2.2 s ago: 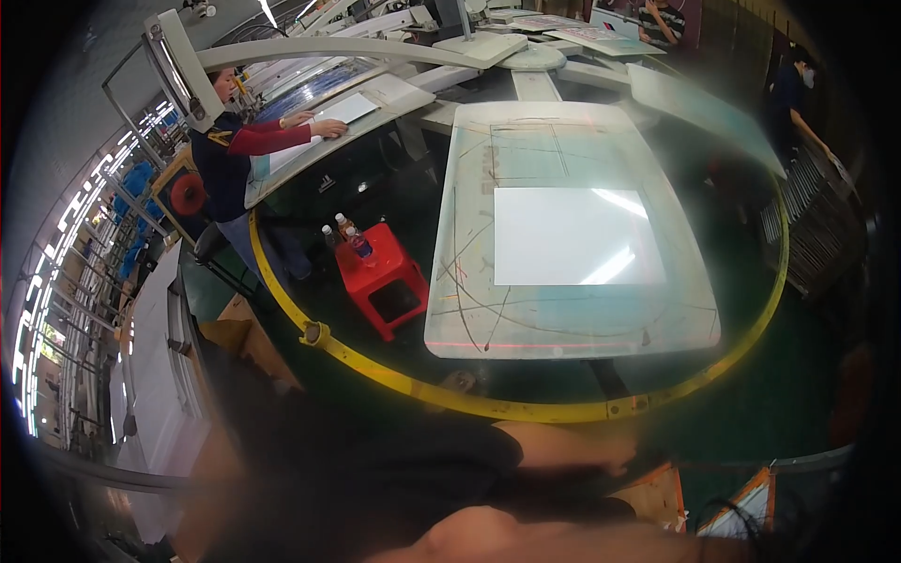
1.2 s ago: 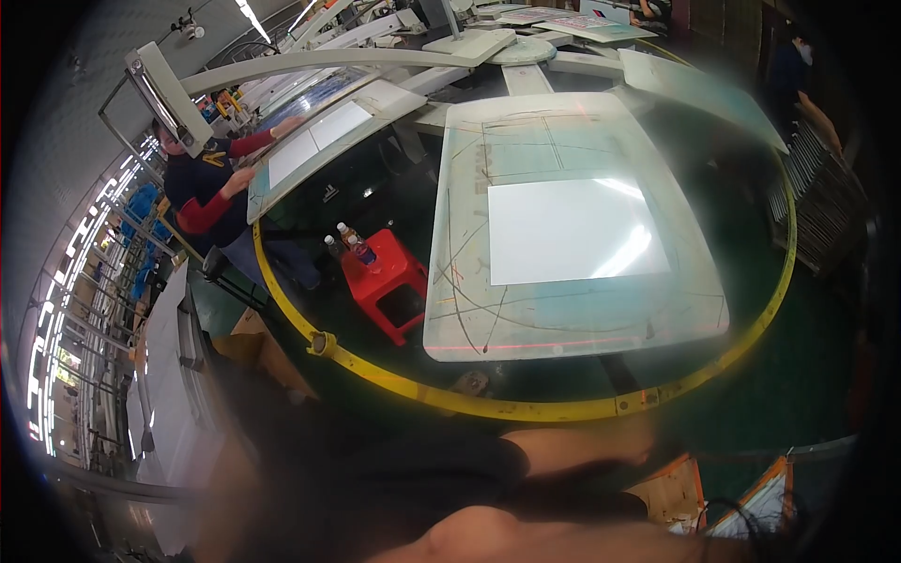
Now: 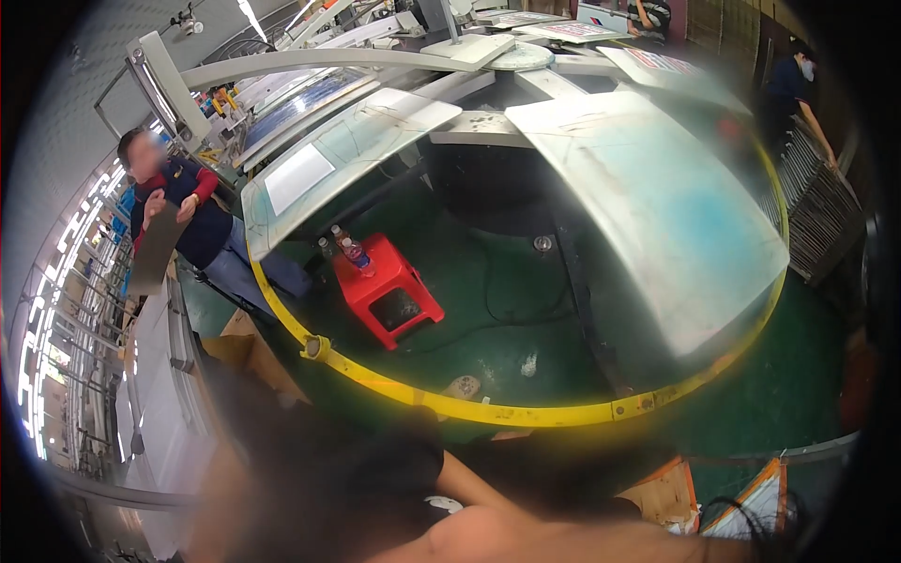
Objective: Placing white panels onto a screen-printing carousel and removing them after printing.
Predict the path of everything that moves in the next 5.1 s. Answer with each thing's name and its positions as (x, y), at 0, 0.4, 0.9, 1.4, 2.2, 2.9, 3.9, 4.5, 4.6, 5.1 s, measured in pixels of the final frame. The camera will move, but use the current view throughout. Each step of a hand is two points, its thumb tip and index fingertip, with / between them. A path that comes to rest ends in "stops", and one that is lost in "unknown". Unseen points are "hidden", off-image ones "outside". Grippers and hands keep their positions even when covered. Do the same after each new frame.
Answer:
glossy white panel: hidden (681, 439) (618, 280) (603, 252) (574, 235) (571, 231) (574, 240) (575, 241) (576, 242) (567, 235)
left hand: outside (591, 480)/(612, 470) (523, 296)/(537, 282) (489, 288)/(495, 271) (494, 311)/(495, 292) (495, 311)/(495, 290) (493, 307)/(494, 294) stops
right hand: (665, 537)/(672, 544) (745, 484)/(787, 462) (738, 337)/(749, 307) (689, 254)/(693, 239) (668, 245)/(672, 233) unknown

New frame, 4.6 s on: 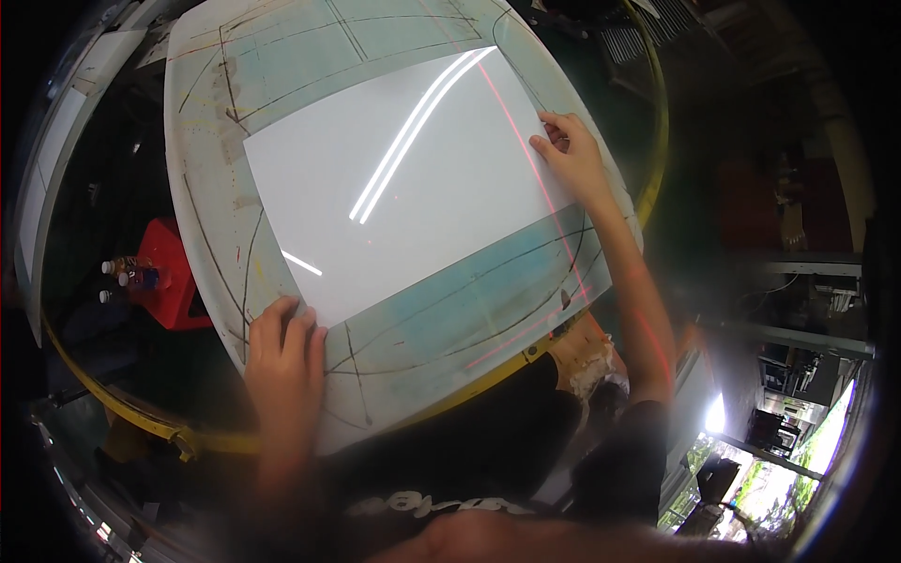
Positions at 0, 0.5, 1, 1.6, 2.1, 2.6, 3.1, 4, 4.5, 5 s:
glossy white panel: (408, 180) (27, 238) stops
glossy white panel: hidden hidden hidden hidden hidden hidden hidden (590, 512) (579, 346) (445, 161)
left hand: (316, 334)/(307, 320) (310, 330)/(300, 315) (460, 427)/(480, 406) (480, 428)/(509, 404) (485, 422)/(508, 399) outside outside (524, 501)/(555, 473) (425, 394)/(422, 351) (317, 232)/(303, 192)
right hand: (532, 141)/(537, 116) (524, 138)/(525, 111) (585, 261)/(599, 223) (605, 432)/(632, 411) (590, 401)/(614, 380) (598, 374)/(622, 361) (600, 378)/(624, 362) (616, 459)/(636, 454) (725, 336)/(773, 296) (584, 144)/(579, 121)

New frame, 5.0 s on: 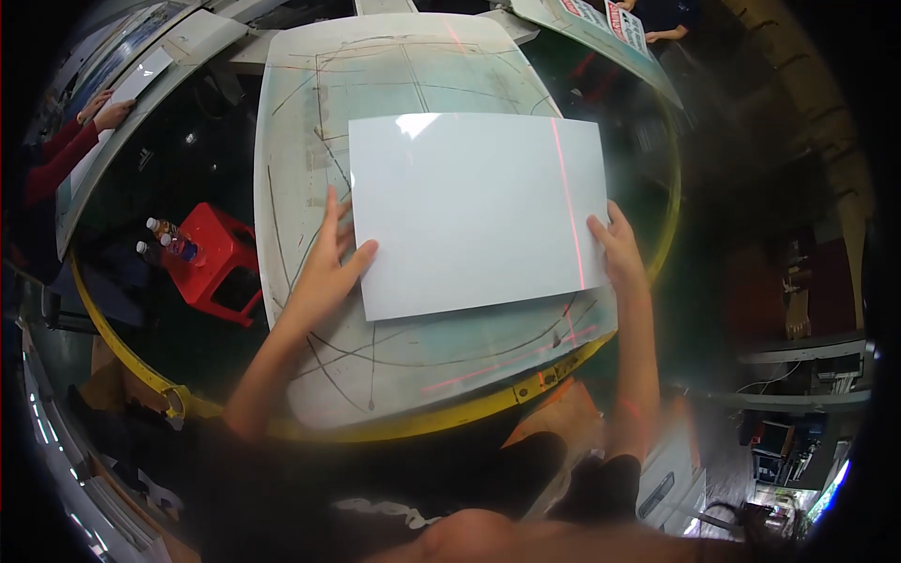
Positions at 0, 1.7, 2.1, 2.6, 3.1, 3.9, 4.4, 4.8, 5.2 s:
glossy white panel: (479, 214) (448, 221) (442, 218) (443, 223) (444, 222) (440, 222) (460, 231) stops
right hand: (590, 217)/(589, 199) (553, 200)/(552, 191) (550, 201)/(555, 189) (542, 209)/(556, 187) (542, 211)/(556, 189) (538, 211)/(552, 188) (582, 339)/(600, 304) (581, 488)/(607, 470) (571, 476)/(598, 462)

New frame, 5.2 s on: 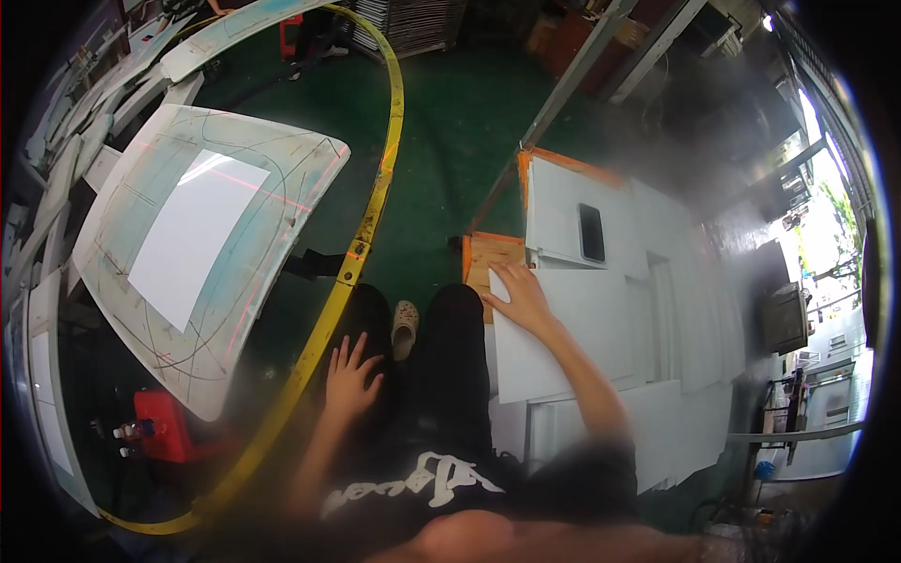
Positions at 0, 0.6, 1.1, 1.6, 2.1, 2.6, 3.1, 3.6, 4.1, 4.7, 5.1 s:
glossy white panel: (556, 334) (556, 334) (556, 334) (556, 334) (556, 334) (556, 334) (559, 331) (537, 322) (522, 317) (510, 312) (429, 259)
right hand: (483, 296)/(493, 263) (486, 287)/(492, 259) (494, 286)/(498, 257) (485, 290)/(492, 263) (488, 281)/(500, 254) (490, 279)/(500, 259) (498, 276)/(505, 257) (469, 308)/(467, 288) (465, 377)/(456, 365) (490, 361)/(475, 342) (485, 328)/(476, 290)

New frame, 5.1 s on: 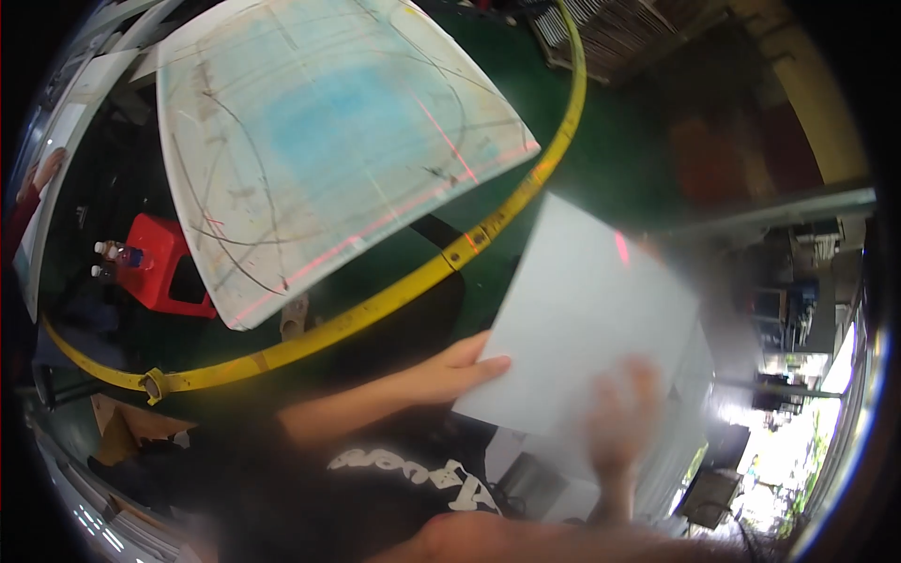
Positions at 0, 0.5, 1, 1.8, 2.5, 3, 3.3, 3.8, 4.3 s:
glossy white panel: (584, 331) (356, 93) (316, 108) (333, 135) (342, 147) (336, 144) (336, 147) (341, 152) (29, 224)
left hand: (507, 358)/(520, 337) (280, 175)/(272, 154) (255, 235)/(245, 208) stops
right hand: (582, 406)/(597, 376) (520, 102)/(525, 85) (436, 83)/(441, 73) (428, 83)/(432, 73) (424, 96)/(434, 75) (421, 95)/(431, 76) (420, 94)/(428, 75) (420, 95)/(423, 71) (561, 309)/(570, 270)

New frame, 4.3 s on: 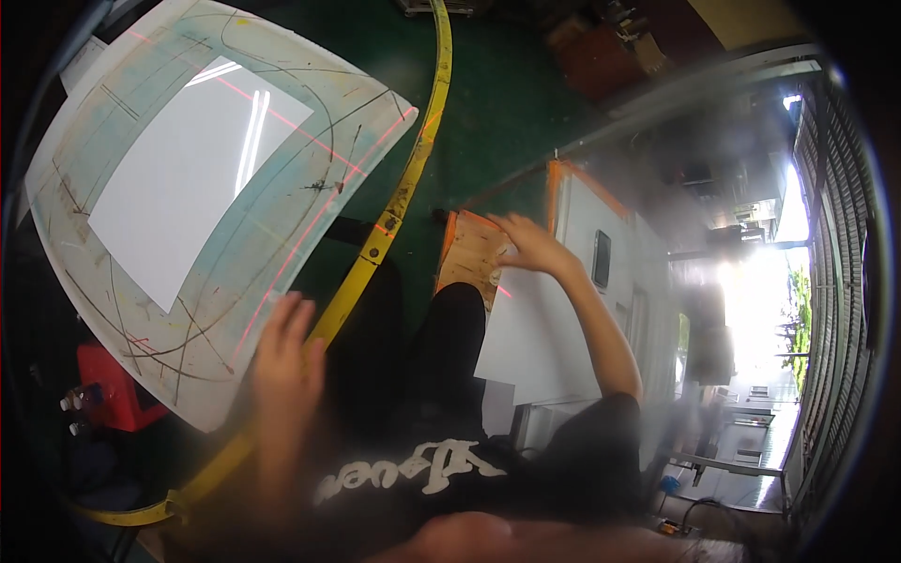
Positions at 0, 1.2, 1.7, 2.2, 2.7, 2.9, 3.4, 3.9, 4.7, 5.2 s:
glossy white panel: (542, 338) (408, 229) (386, 251) (314, 233) (297, 143) (311, 27) outside (221, 133) (199, 174) (203, 181)
left hand: (313, 342)/(305, 306) (298, 306)/(300, 278) (268, 327)/(262, 298) (217, 340)/(210, 317) (154, 345)/(144, 314) (159, 344)/(148, 320) (170, 340)/(159, 319) (158, 326)/(145, 308) (183, 325)/(159, 304) unknown
right hand: (492, 261)/(486, 219) (518, 223)/(515, 189) (491, 254)/(494, 230) (455, 214)/(452, 189) (438, 128)/(438, 107) (459, 79)/(464, 60) (494, 50)/(499, 33) (363, 52)/(365, 37) (287, 85)/(284, 74) (289, 93)/(290, 82)

